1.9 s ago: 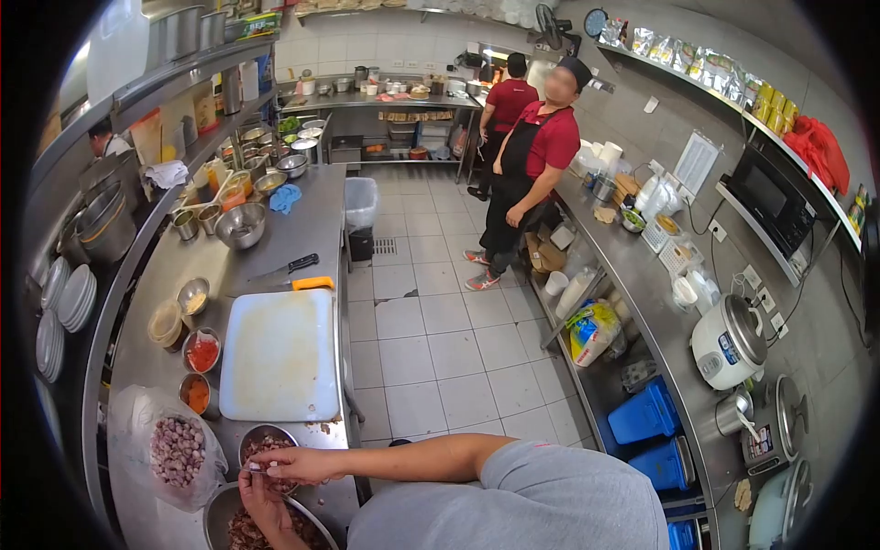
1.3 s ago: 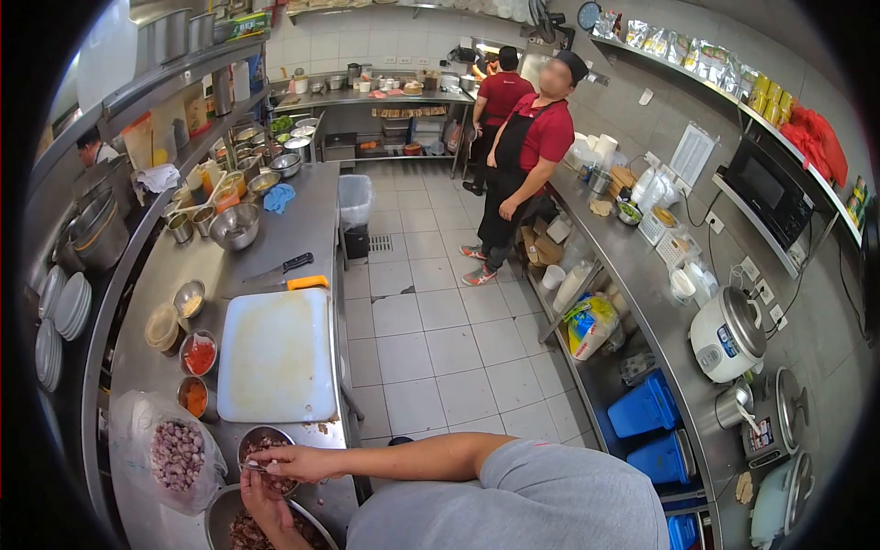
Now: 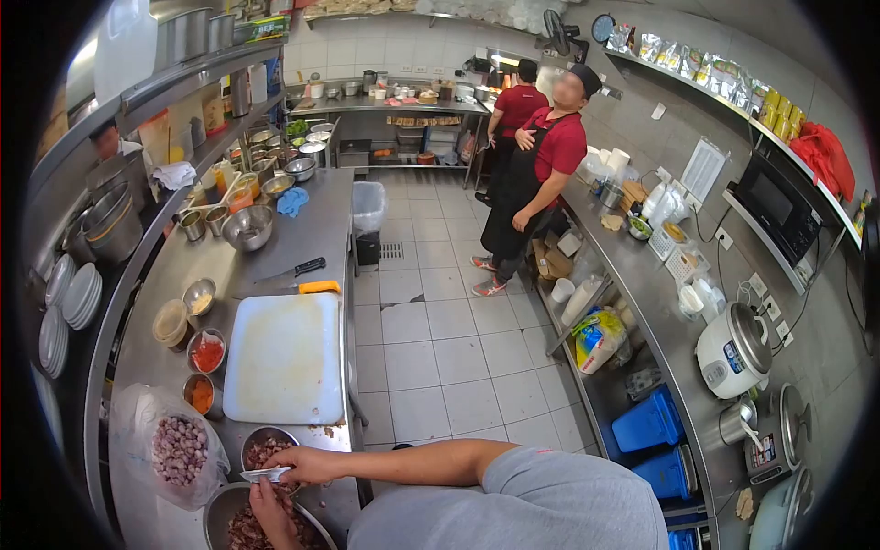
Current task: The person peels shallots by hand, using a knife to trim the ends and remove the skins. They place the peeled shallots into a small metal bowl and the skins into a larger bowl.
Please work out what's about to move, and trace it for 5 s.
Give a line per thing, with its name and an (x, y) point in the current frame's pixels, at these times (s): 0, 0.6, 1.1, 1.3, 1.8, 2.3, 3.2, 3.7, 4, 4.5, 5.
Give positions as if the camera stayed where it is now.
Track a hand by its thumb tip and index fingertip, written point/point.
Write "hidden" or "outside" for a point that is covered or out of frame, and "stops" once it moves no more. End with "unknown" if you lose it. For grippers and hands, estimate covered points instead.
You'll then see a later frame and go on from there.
small knife with orange handle: (282, 473) (283, 483) (273, 465) (273, 450) (330, 349) (382, 248) (352, 173) (363, 151) (365, 146) (359, 144) (363, 128)
small purple shallot: (257, 480) (259, 493) (251, 496) (251, 482) (328, 365) hidden hidden hidden hidden hidden hidden
left hand: (259, 476)/(270, 480) (254, 486)/(265, 493) (254, 491)/(254, 488) (257, 482)/(253, 473) (314, 352)/(325, 362) (375, 247)/(379, 258) (341, 168)/(342, 175) (353, 146)/(356, 152) (357, 141)/(359, 146) (354, 142)/(355, 147) (361, 129)/(364, 134)
right hand: (281, 479)/(266, 473) (281, 470)/(278, 468) (279, 472)/(260, 460) (283, 449)/(274, 452) (353, 338)/(338, 336) (403, 243)/(394, 237) (389, 149)/(394, 153) (386, 86)/(386, 82) (377, 89)/(380, 84) (368, 90)/(367, 88) (373, 127)/(362, 119)

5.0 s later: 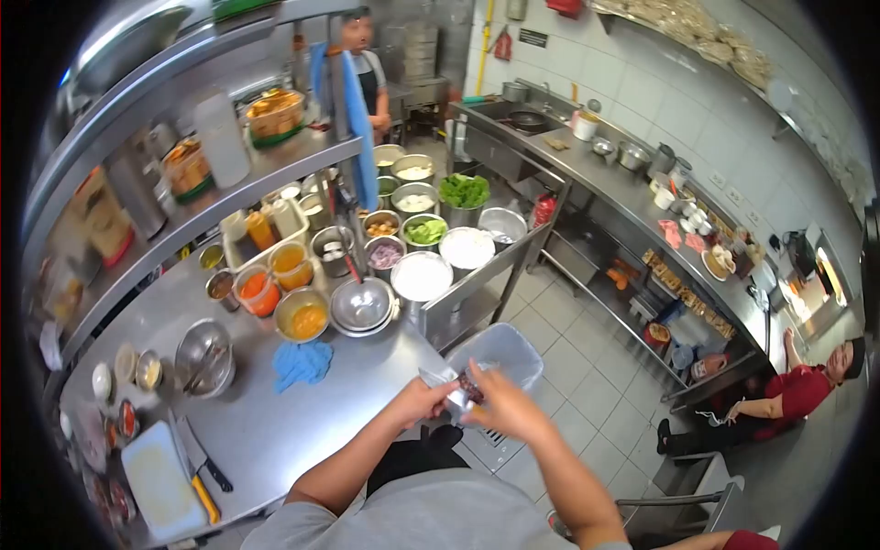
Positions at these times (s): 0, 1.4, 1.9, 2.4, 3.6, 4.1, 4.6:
small knife with orange handle: (454, 389) outside outside hidden hidden hidden hidden
small purple shallot: hidden (315, 549) outside hidden hidden hidden hidden
left hand: (456, 381)/(450, 398) outside/(326, 548) outside unknown
right hand: (467, 416)/(474, 362) outside outside unknown

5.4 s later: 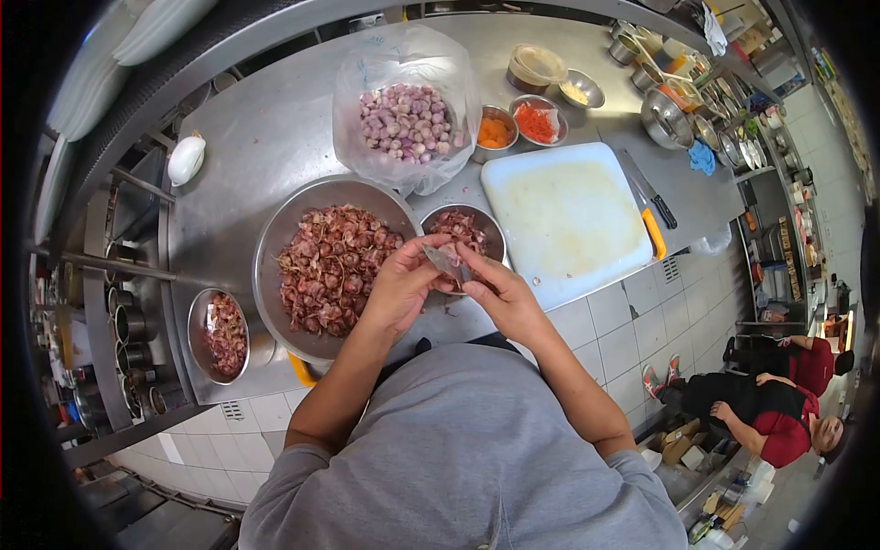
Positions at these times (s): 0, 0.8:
small knife with orange handle: (458, 272) (474, 265)
right hand: (468, 288)/(461, 249) (482, 273)/(470, 248)

